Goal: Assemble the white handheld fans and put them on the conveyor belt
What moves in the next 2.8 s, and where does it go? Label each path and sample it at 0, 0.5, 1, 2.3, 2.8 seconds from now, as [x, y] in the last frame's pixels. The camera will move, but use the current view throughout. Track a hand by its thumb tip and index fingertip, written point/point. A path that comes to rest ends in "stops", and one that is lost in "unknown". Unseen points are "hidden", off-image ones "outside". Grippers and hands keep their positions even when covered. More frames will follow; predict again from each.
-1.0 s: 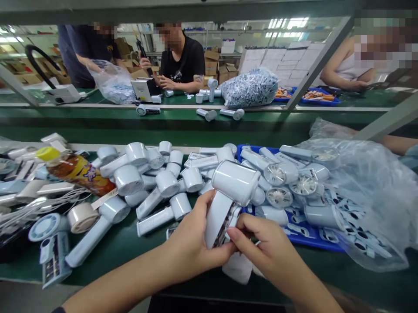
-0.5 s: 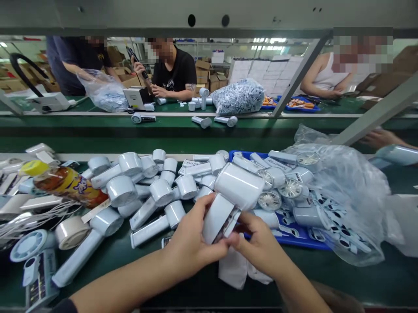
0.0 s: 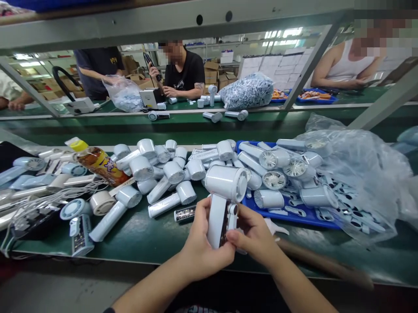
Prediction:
white handheld fan: [223, 202] [241, 212] [215, 186] [228, 189] [237, 202]
small white fan cover plate: [232, 217] [241, 238] [224, 199] [233, 205] [231, 230]
left hand: [236, 238]/[220, 200] [261, 273]/[243, 213] [218, 200]/[210, 181] [240, 220]/[226, 190] [239, 238]/[232, 195]
right hand: [226, 231]/[225, 218] [237, 259]/[224, 205] [223, 202]/[224, 208] [243, 205]/[219, 188] [230, 219]/[221, 202]

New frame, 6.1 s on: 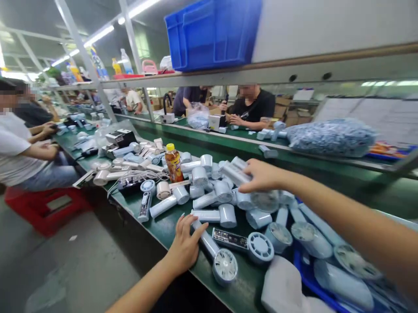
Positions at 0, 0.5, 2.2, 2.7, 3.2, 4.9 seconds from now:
white handheld fan: [214, 252] [214, 239] stops
white handheld fan: [268, 152] [268, 152] hidden hidden [118, 233] [207, 209]
white handheld fan: hidden hidden hidden hidden [170, 220] [180, 223]
white handheld fan: [251, 187] [297, 200] stops
left hand: [189, 240]/[207, 225] [190, 231]/[205, 222] unknown

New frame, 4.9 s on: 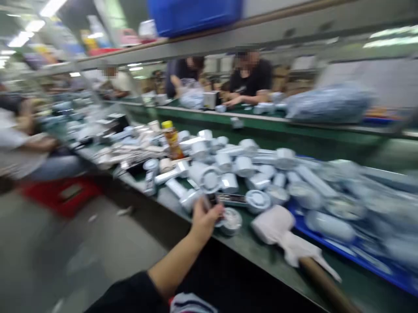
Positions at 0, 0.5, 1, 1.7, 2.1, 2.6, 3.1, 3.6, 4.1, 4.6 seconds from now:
white handheld fan: [206, 184] [224, 199] [231, 200] [240, 205] [239, 204] [245, 201] [290, 244] [287, 247] [283, 230] [256, 216]
small white fan cover plate: hidden hidden [263, 312] [268, 218] [266, 217] [270, 220] [294, 261] [291, 265] [281, 245] [264, 225]
left hand: [220, 205]/[215, 202] [229, 230]/[220, 216] [232, 207]/[244, 211] [251, 222]/[255, 208] [255, 223]/[254, 206] [282, 250]/[256, 205] [276, 269]/[282, 226] [278, 276]/[282, 235] [280, 258]/[279, 234] [274, 237]/[275, 229]

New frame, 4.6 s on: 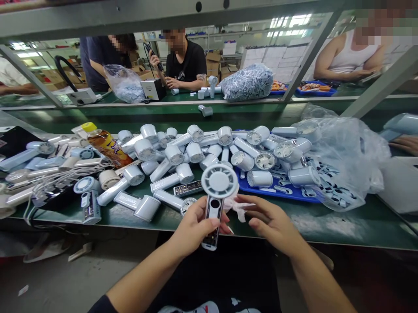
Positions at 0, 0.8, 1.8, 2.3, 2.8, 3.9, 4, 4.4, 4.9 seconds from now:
white handheld fan: [216, 198] [231, 182] [246, 124] [257, 121] stops
white handheld fan: [206, 110] [206, 110] [206, 110] [212, 96] [261, 177] [208, 180] [208, 181] [198, 179] [212, 181]
small white fan cover plate: [214, 210] [234, 187] [240, 118] hidden hidden hidden hidden hidden hidden
small white fan cover plate: hidden hidden hidden hidden hidden [223, 180] [221, 185] [211, 193] [222, 201]
left hand: [222, 218]/[224, 208] [244, 199]/[242, 179] unknown
right hand: [245, 219]/[237, 198] [231, 189]/[227, 177] [227, 103]/[228, 103] [210, 94]/[214, 95] [296, 147]/[273, 147] [228, 186]/[226, 179] [223, 190]/[221, 182] [209, 191]/[213, 193] [223, 194]/[227, 191]

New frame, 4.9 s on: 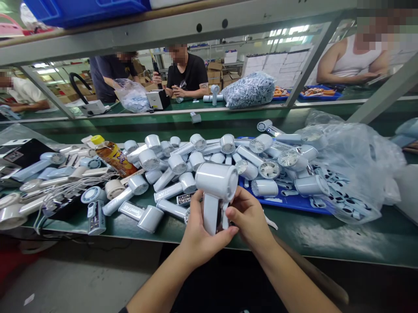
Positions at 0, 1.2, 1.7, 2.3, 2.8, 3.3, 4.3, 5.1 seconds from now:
white handheld fan: [215, 193] [240, 199] [243, 204] [209, 191] [214, 190] [217, 188] [215, 190] [244, 114]
cloth-wrapped mallet: [269, 226] [269, 226] [269, 226] [257, 218] [315, 239] [256, 241] [265, 225] [256, 216]
small white fan cover plate: [225, 215] [236, 219] [236, 230] [211, 197] [220, 200] [219, 199] [215, 197] [238, 120]
left hand: [236, 227]/[213, 193] [237, 229]/[236, 207] [238, 239]/[238, 204] [207, 191]/[209, 192] [201, 195]/[212, 183] [202, 199]/[212, 186] [220, 208]/[220, 200] [245, 121]/[243, 120]
right hand: [226, 208]/[230, 204] [242, 221]/[225, 198] [239, 227]/[223, 202] [266, 239]/[265, 232] [272, 260]/[270, 277] [260, 272]/[264, 285] [284, 241]/[278, 228] [275, 228]/[262, 216]

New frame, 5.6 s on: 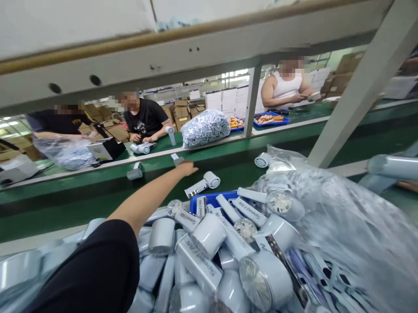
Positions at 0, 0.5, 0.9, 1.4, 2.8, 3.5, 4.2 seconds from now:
white handheld fan: [178, 160] [179, 163] [129, 148] [102, 310] [152, 311] outside outside
left hand: [199, 163]/[197, 162] [185, 155]/[184, 155] [68, 151]/[111, 149] unknown

